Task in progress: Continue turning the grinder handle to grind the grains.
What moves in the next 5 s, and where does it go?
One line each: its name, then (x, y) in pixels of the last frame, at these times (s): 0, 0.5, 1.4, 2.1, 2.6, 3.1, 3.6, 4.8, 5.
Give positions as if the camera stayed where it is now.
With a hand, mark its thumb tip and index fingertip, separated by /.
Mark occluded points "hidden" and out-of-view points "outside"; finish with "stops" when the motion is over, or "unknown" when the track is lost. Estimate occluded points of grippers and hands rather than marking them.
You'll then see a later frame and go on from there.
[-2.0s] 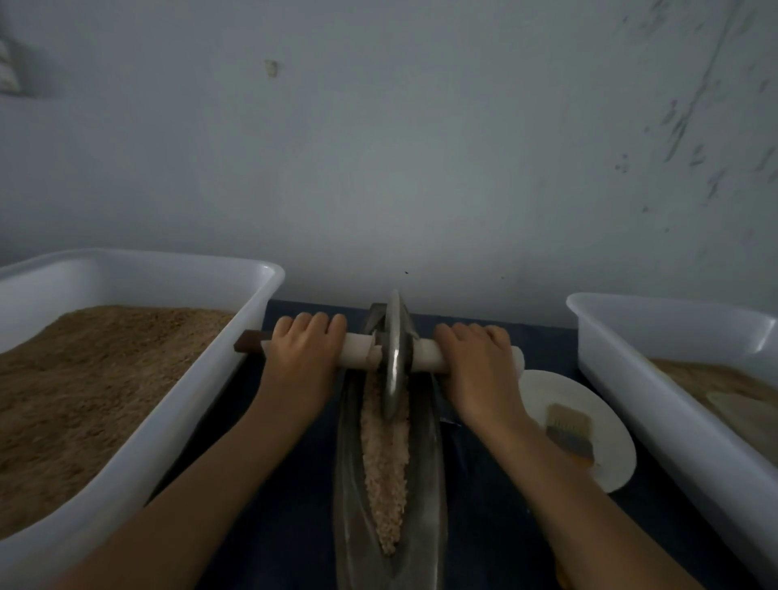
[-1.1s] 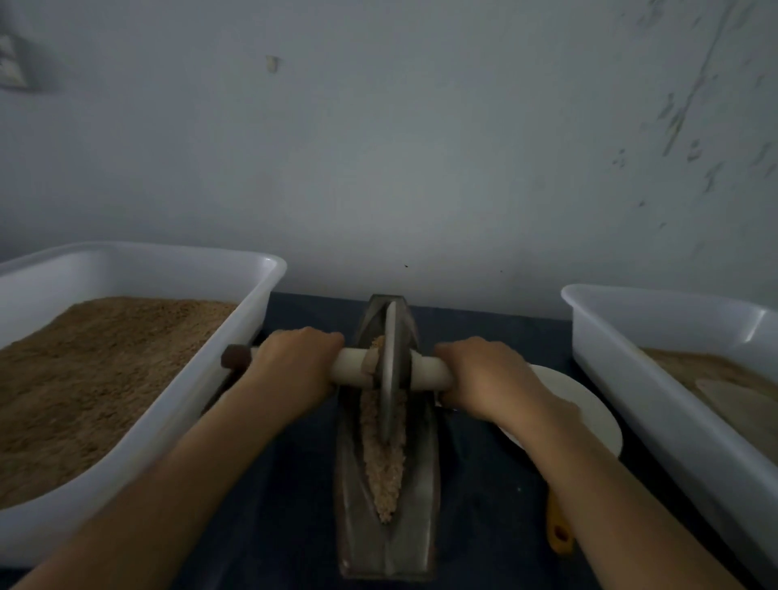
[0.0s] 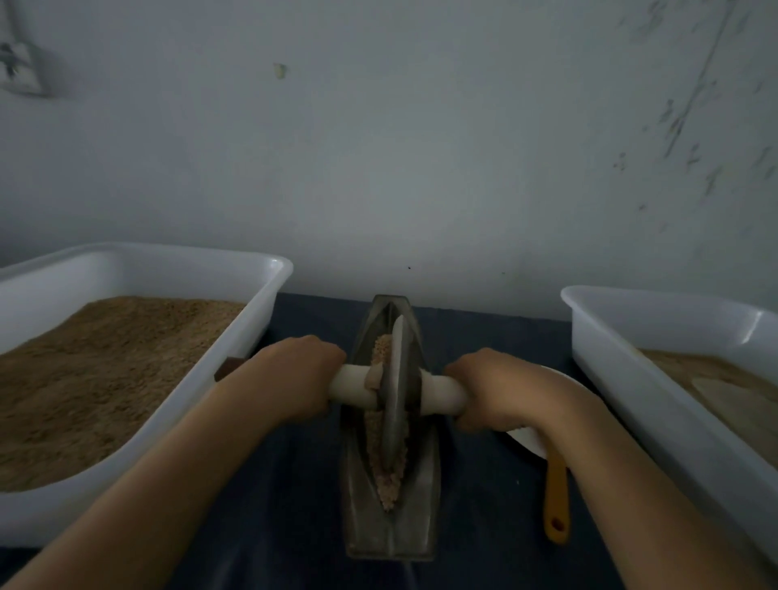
metal grinding wheel with wrapped handle: (396, 391) (397, 339) (394, 369) (394, 363) (396, 388) (398, 344) (397, 394) (396, 382) (398, 393)
left hand: (330, 405)/(342, 376) (351, 344)/(353, 318) (339, 374)/(347, 352) (344, 369)/(346, 345) (333, 399)/(347, 374) (349, 345)/(353, 318) (333, 409)/(343, 379) (336, 393)/(346, 365) (330, 407)/(342, 379)
right hand: (451, 423)/(445, 404) (438, 350)/(440, 340) (439, 385)/(441, 373) (443, 379)/(444, 371) (453, 420)/(444, 400) (440, 352)/(441, 341) (454, 427)/(448, 409) (446, 406)/(441, 390) (455, 424)/(450, 408)

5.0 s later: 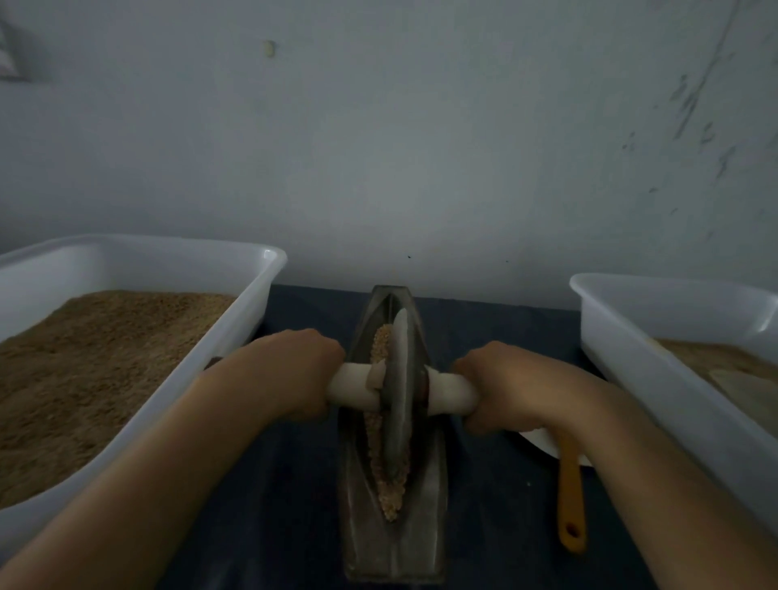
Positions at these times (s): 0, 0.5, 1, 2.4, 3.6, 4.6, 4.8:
metal grinding wheel with wrapped handle: (400, 389) (399, 331) (393, 373) (396, 382) (393, 372) (398, 387) (394, 373)
left hand: (328, 406)/(340, 375) (351, 332)/(350, 310) (338, 377)/(342, 356) (335, 387)/(343, 362) (345, 367)/(340, 352) (339, 386)/(343, 363) (337, 377)/(341, 356)
right hand: (461, 422)/(456, 405) (443, 340)/(447, 330) (448, 392)/(446, 376) (457, 408)/(448, 389) (446, 379)/(446, 365) (457, 409)/(451, 393) (449, 392)/(448, 377)

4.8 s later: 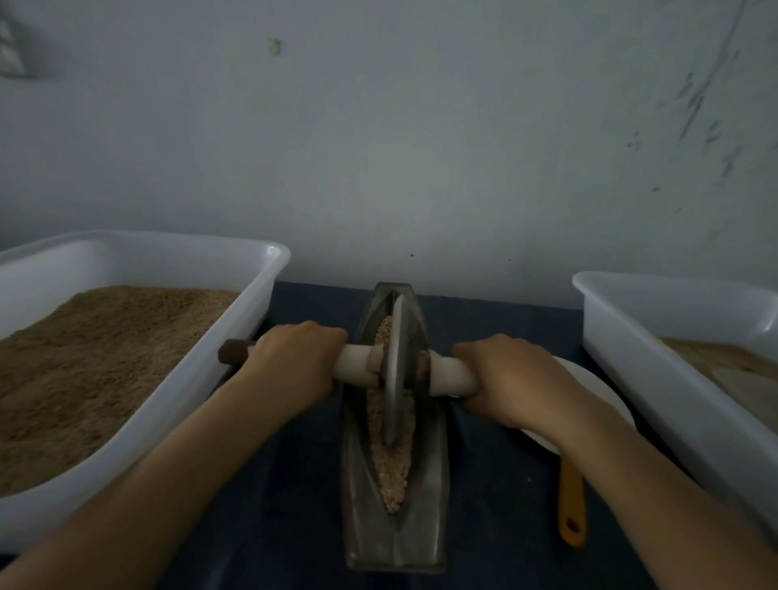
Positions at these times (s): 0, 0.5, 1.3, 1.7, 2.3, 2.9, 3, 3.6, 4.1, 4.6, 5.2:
metal grinding wheel with wrapped handle: (396, 369) (400, 325) (396, 350) (399, 324) (399, 383) (400, 324) (399, 335) (397, 373) (398, 321) (397, 388) (401, 320)
left hand: (340, 372)/(344, 352) (355, 318)/(352, 303) (347, 347)/(346, 332) (350, 314)/(348, 301) (349, 377)/(348, 358) (351, 318)/(348, 305) (351, 331)/(349, 314) (347, 368)/(346, 351) (350, 316)/(347, 301) (346, 386)/(349, 360) (350, 310)/(347, 298)
right hand: (451, 388)/(450, 373) (452, 339)/(451, 324) (453, 362)/(451, 345) (453, 339)/(450, 323) (461, 398)/(454, 381) (454, 335)/(452, 327) (452, 352)/(451, 336) (457, 387)/(455, 372) (454, 333)/(451, 325) (459, 399)/(451, 378) (455, 337)/(453, 325)

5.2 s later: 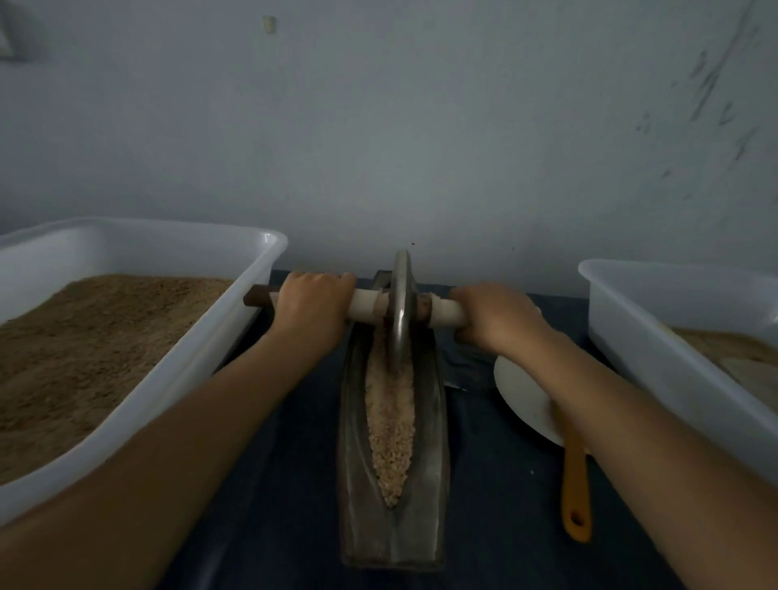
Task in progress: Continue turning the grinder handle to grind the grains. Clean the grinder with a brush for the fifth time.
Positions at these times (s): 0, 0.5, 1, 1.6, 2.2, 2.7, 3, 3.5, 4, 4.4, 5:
metal grinding wheel with wrapped handle: (401, 309) (397, 366) (395, 330) (390, 312) (393, 313) (395, 312) (395, 312) (394, 313) (397, 315) (397, 341) (393, 381)
orange-handled brush: (574, 453) (574, 453) (574, 453) (574, 453) (616, 299) (415, 383) (406, 316) (405, 340) (436, 322) (687, 258) (426, 224)
left hand: (348, 299)/(345, 286) (348, 363)/(348, 337) (346, 326)/(340, 311) (340, 319)/(335, 306) (341, 317)/(336, 306) (341, 318)/(336, 301) (340, 318)/(337, 301) (340, 320)/(337, 303) (343, 320)/(341, 304) (344, 343)/(344, 326) (308, 418)/(323, 382)
right hand: (457, 326)/(454, 314) (460, 381)/(456, 363) (458, 342)/(455, 326) (561, 424)/(518, 395) (710, 248)/(641, 282) (402, 314)/(412, 340) (405, 257)/(420, 280) (395, 292)/(411, 314) (441, 263)/(452, 290) (731, 188)/(702, 230) (436, 198)/(429, 226)

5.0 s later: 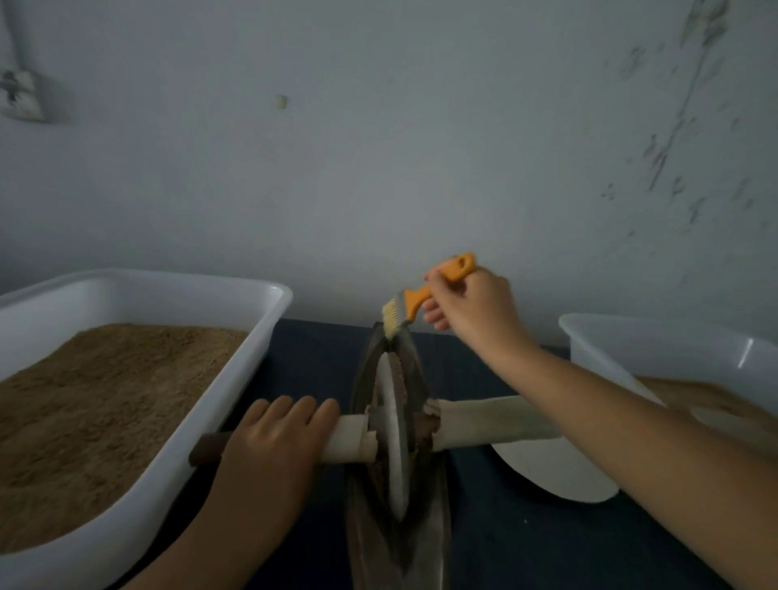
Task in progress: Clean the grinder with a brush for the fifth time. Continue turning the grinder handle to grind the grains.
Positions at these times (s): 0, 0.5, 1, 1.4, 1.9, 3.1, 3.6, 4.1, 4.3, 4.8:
metal grinding wheel with wrapped handle: (394, 433) (396, 434) (396, 433) (397, 433) (395, 432) (393, 428) (396, 407) (396, 396) (396, 426) (393, 383)
orange-handled brush: (425, 293) (409, 349) (405, 351) (405, 350) (455, 329) (581, 577) stops
left hand: (313, 471)/(330, 435) (311, 470)/(325, 436) (312, 471)/(326, 434) (313, 478)/(327, 434) (311, 475)/(325, 431) (312, 482)/(324, 432) (306, 444)/(323, 407) (321, 431)/(330, 396) (312, 472)/(322, 425) (325, 412)/(334, 379)
right hand: (432, 266)/(426, 290) (406, 322)/(413, 352) (397, 325)/(408, 358) (398, 320)/(409, 351) (470, 301)/(459, 321) (560, 468)/(532, 405) (464, 444)/(460, 392) (460, 423)/(459, 395) (473, 468)/(472, 431) (461, 421)/(460, 387)

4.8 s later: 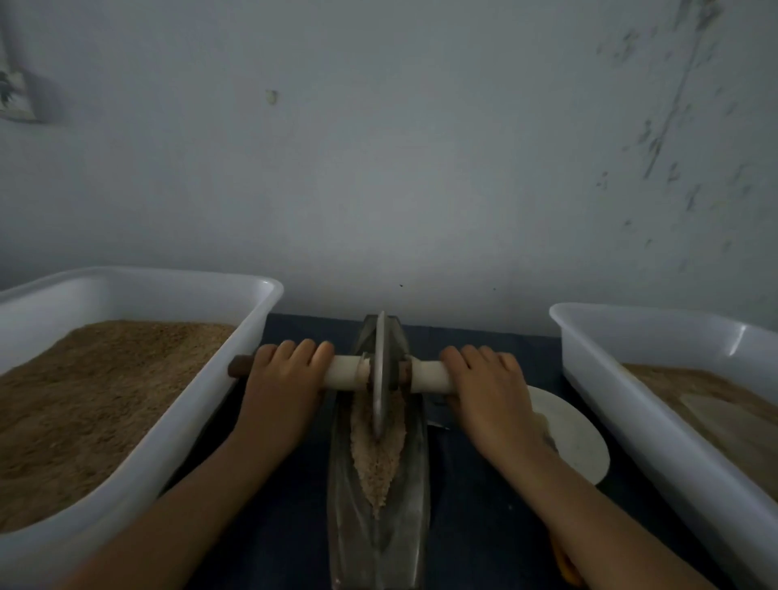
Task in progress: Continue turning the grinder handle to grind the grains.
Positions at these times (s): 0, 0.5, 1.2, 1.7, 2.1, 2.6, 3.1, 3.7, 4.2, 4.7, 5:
metal grinding wheel with wrapped handle: (382, 373) (383, 395) (382, 370) (388, 424) (381, 376) (380, 403) (382, 378) (386, 414) (382, 371) (381, 408) (383, 406)
left hand: (314, 403)/(322, 371) (335, 399)/(337, 374) (350, 339)/(345, 339) (337, 382)/(323, 423) (334, 345)/(323, 374) (334, 370)/(325, 403) (344, 344)/(326, 379) (352, 397)/(326, 406) (326, 388)/(332, 349) (321, 444)/(330, 399) (318, 448)/(325, 406)
right hand: (450, 410)/(449, 376) (437, 417)/(446, 395) (433, 344)/(448, 376) (446, 400)/(466, 439) (435, 349)/(447, 381) (432, 383)/(452, 417) (430, 356)/(449, 383) (434, 458)/(451, 431) (440, 392)/(445, 370) (446, 417)/(450, 403) (450, 417)/(453, 401)

